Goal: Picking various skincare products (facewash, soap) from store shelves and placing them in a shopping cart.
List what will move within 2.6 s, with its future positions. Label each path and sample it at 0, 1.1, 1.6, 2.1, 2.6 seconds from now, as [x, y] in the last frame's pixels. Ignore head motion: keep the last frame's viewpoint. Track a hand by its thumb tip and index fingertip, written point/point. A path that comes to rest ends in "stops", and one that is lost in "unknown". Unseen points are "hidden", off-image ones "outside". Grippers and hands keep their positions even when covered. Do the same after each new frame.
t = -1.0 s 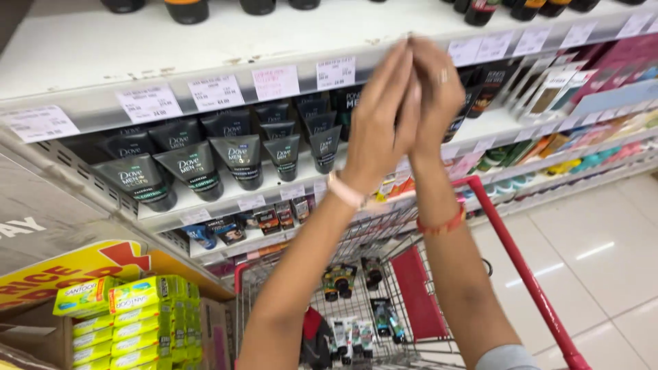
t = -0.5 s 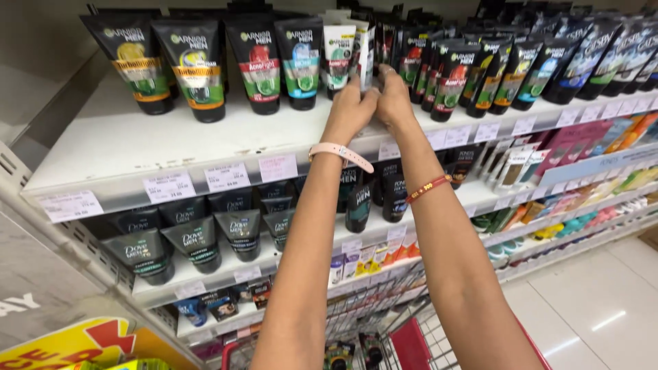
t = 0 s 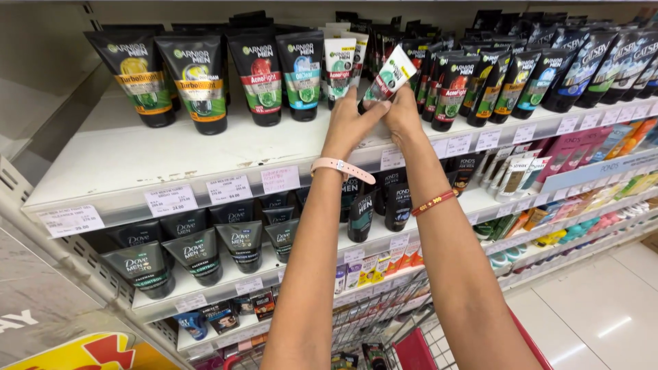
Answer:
white Garnier AcnoFight facewash tube: [390, 77] [412, 139] outside outside outside
left hand: [385, 106]/[364, 89] [404, 171]/[396, 141] outside outside outside
right hand: [367, 104]/[376, 83] [418, 159]/[412, 135] outside outside outside

